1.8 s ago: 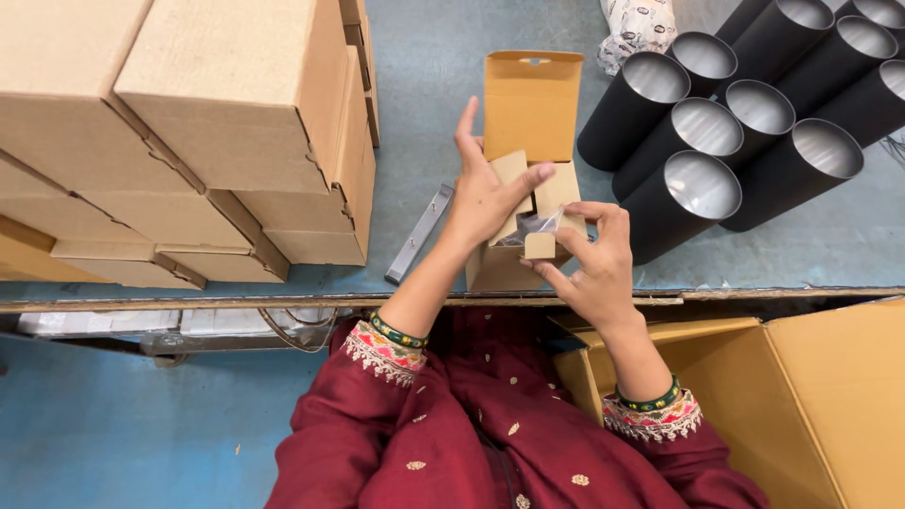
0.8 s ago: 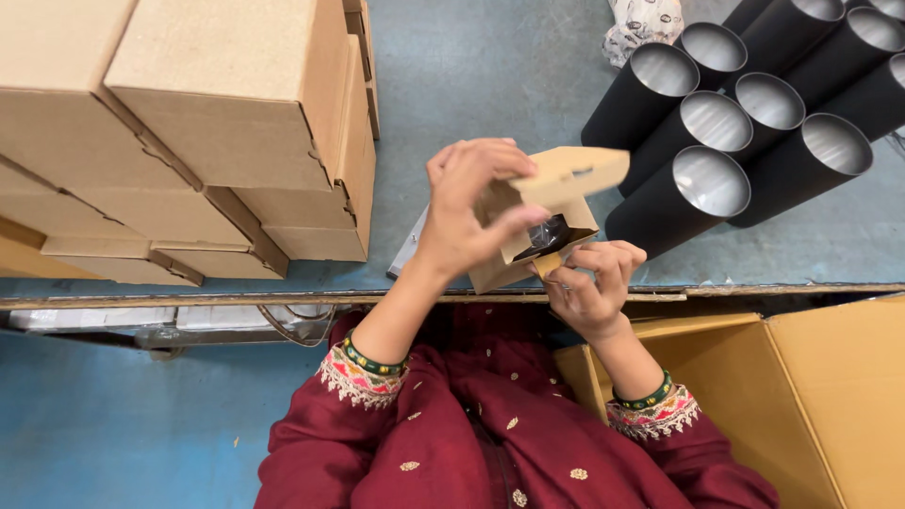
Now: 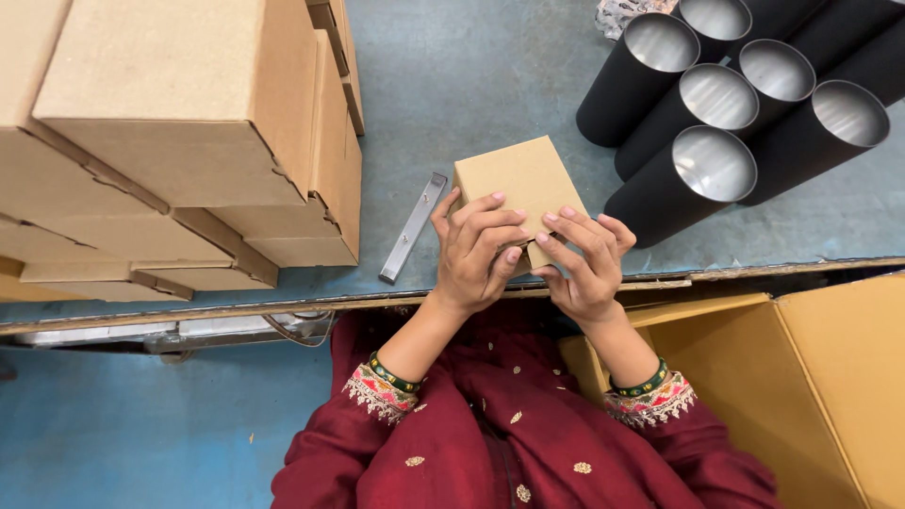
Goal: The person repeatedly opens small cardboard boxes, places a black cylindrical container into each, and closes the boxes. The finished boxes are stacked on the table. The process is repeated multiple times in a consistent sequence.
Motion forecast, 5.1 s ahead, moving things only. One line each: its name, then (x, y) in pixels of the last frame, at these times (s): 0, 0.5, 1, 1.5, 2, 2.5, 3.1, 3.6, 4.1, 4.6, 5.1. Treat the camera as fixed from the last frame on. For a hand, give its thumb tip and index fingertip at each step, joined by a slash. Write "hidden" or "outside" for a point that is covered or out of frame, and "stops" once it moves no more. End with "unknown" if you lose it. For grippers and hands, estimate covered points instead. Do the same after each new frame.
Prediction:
small cardboard box: (518, 205) (520, 201) (509, 239) (441, 23) (386, 60) stops
small cardboard box: hidden hidden hidden hidden hidden (650, 462) (646, 454) (679, 431) (602, 237) (561, 211) (578, 214)
left hand: (522, 245)/(523, 229) (530, 245)/(530, 225) (510, 279)/(514, 252) (498, 270)/(496, 254) (485, 282)/(482, 263) (434, 281)/(433, 270) (426, 286)/(424, 278) (457, 291)/(456, 281) (458, 276)/(447, 248) (459, 266)/(443, 236) (584, 224)/(581, 162)
right hand: (532, 263)/(542, 237) (550, 226)/(558, 221) (547, 250)/(509, 154) (438, 57)/(521, 23) (412, 131)/(438, 73) (690, 399)/(695, 397) (631, 486)/(669, 439) (679, 471)/(701, 403) (597, 292)/(645, 203) (537, 261)/(601, 219) (539, 256)/(605, 237)

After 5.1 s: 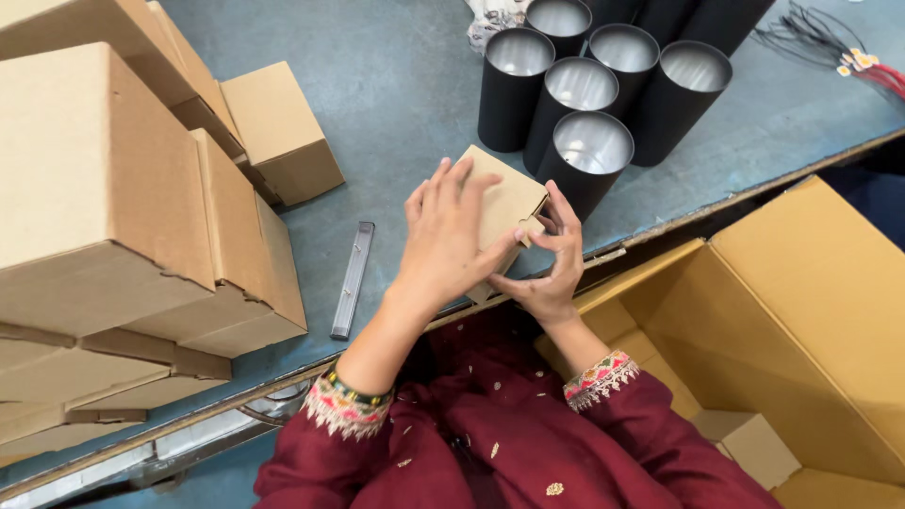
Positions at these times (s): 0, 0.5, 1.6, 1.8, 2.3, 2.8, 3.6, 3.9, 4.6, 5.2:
small cardboard box: (498, 219) (499, 213) (481, 216) (478, 219) (449, 241) (448, 239) (451, 239) (452, 236) (462, 242) (459, 248)
black cylindrical container: hidden hidden hidden hidden hidden (419, 241) (419, 241) (419, 241) (419, 241) (441, 232)
clear plastic bag: hidden hidden (487, 234) (487, 234) (487, 234) (487, 234) (487, 234) (433, 193) (465, 219) (446, 226)
left hand: (512, 226)/(489, 172) (520, 231)/(502, 177) (434, 200)/(444, 188) (401, 171)/(402, 148) (473, 222)/(464, 210) (421, 252)/(416, 236) (418, 231)/(415, 219) (450, 222)/(437, 227) (457, 206)/(451, 192) (439, 123)/(427, 113)
right hand: (485, 267)/(536, 231) (493, 257)/(546, 204) (487, 256)/(556, 216) (481, 268)/(550, 223) (466, 198)/(450, 168) (469, 201)/(473, 192) (529, 196)/(527, 182) (473, 218)/(467, 213) (503, 204)/(501, 195) (511, 230)/(483, 214)

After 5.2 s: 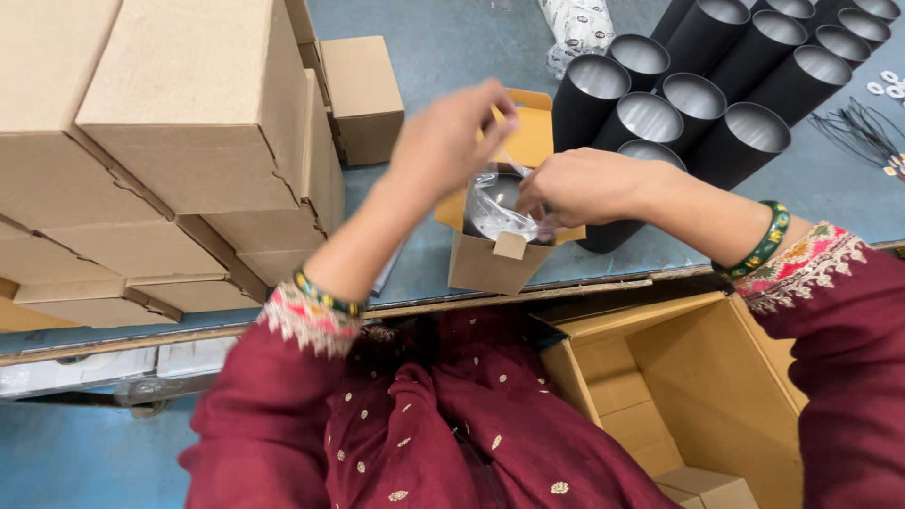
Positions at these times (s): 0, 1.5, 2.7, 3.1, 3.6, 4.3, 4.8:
small cardboard box: (502, 238) (497, 217) (466, 216) (466, 220) (469, 219) (472, 212) (474, 208)
black cylindrical container: (503, 208) (650, 251) (549, 162) stops
clear plastic bag: (502, 209) (509, 224) (468, 220) (468, 220) (468, 220) hidden hidden
left hand: (510, 121)/(500, 111) (491, 280)/(475, 248) (443, 249)/(429, 206) (418, 190)/(416, 165) (464, 195)/(451, 151) (484, 230)/(485, 215) (481, 243)/(488, 232)
right hand: (547, 238)/(524, 218) (679, 262)/(694, 244) (477, 254)/(489, 219) (480, 255)/(505, 220) (483, 253)/(505, 229) (503, 259)/(512, 265) (492, 257)/(499, 236)

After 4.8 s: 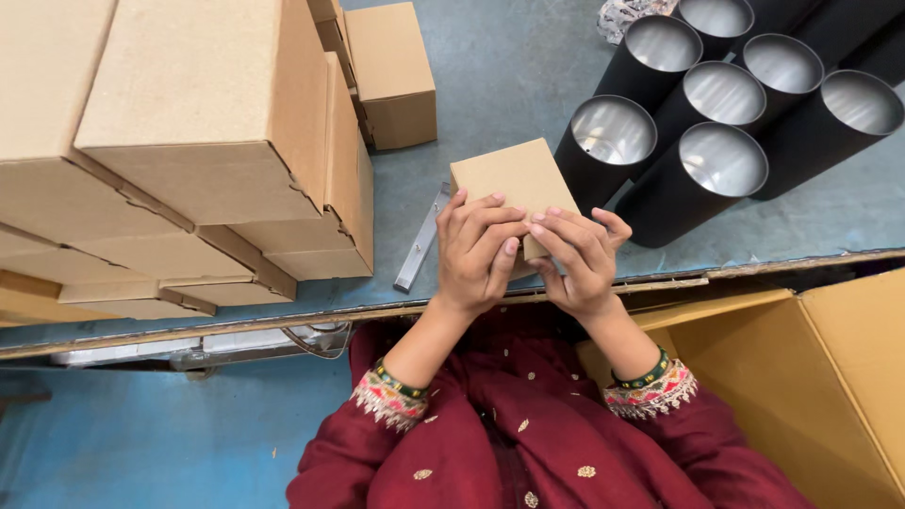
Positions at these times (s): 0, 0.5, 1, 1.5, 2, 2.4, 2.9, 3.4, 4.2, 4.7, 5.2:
small cardboard box: (512, 205) (512, 203) (512, 205) (509, 221) (437, 6) (391, 61) stops
small cardboard box: hidden hidden hidden hidden hidden hidden hidden (642, 478) (635, 470) (701, 435) (595, 276)
left hand: (517, 236)/(525, 224) (511, 235)/(519, 228) (515, 231)/(523, 226) (512, 264)/(505, 235) (505, 258)/(487, 226) (499, 266)/(487, 236) (489, 269)/(484, 249) (456, 278)/(451, 258) (422, 278)/(420, 267) (470, 278)/(467, 268) (476, 261)/(466, 238)
right hand: (529, 250)/(537, 227) (528, 262)/(531, 243) (530, 247)/(541, 235) (536, 242)/(475, 171) (442, 52)/outside (380, 70)/(434, 7) (573, 146)/(598, 109) (792, 360)/(777, 362) (588, 501)/(647, 456) (694, 462)/(763, 409) (624, 343)/(660, 218)

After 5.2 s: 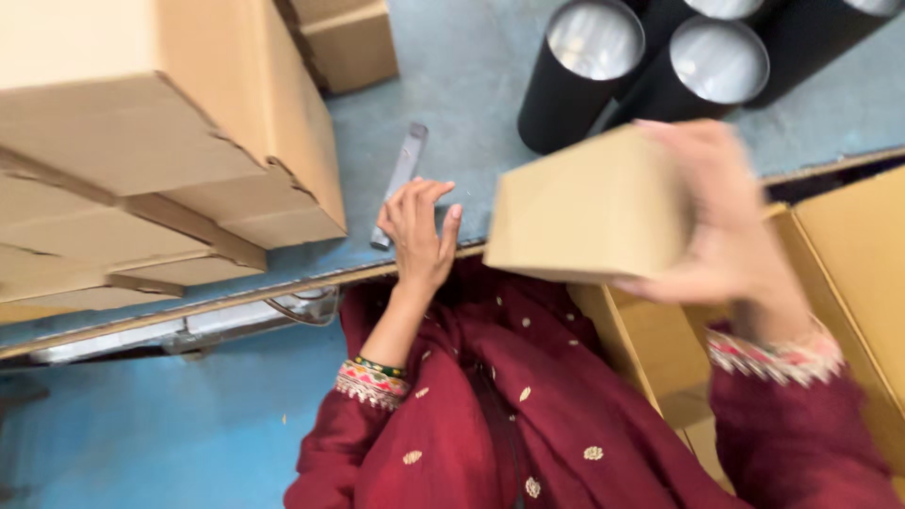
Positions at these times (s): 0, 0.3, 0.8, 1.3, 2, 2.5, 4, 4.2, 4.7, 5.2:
small cardboard box: (587, 205) (488, 147) (499, 146) (517, 141) (513, 140) (511, 138) (497, 149) (498, 146) (519, 165) (515, 161)
left hand: (459, 208)/(446, 185) (449, 201)/(433, 178) (446, 200)/(428, 178) (519, 167)/(495, 109) (532, 144)/(519, 99) (540, 157)/(516, 93) (349, 40)/(358, 30) (422, 111)/(413, 103) (434, 35)/(423, 21) (533, 179)/(526, 144)
right hand: (619, 275)/(652, 136) (488, 159)/(507, 75) (499, 205)/(562, 135) (491, 208)/(554, 145) (539, 167)/(558, 136) (546, 181)/(573, 152) (559, 184)/(574, 173) (556, 184)/(574, 176) (581, 210)/(589, 194) (544, 140)/(551, 87)

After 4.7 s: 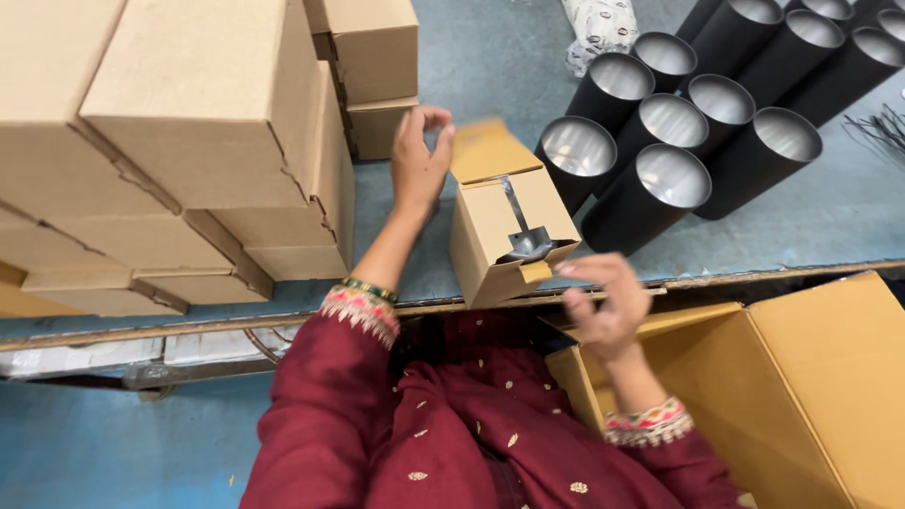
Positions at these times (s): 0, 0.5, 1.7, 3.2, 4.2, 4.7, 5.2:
small cardboard box: (511, 238) (507, 235) (497, 222) (510, 228) stops
black cylindrical container: hidden hidden (498, 200) (516, 199) (655, 111) (626, 255) (609, 201)
clear plastic bag: (530, 245) (530, 245) (530, 245) (498, 205) (508, 196) (543, 209) (543, 207)
left hand: (450, 127)/(442, 116) (522, 251)/(518, 221) (448, 199)/(447, 185) (525, 223)/(491, 108) (526, 267)/(483, 149) (523, 278)/(491, 237) (525, 277)/(486, 238)
right hand: (561, 283)/(570, 270) (534, 220)/(543, 179) (575, 217)/(586, 192) (544, 220)/(534, 203) (683, 186)/(718, 154) (623, 276)/(638, 257) (551, 258)/(584, 217)

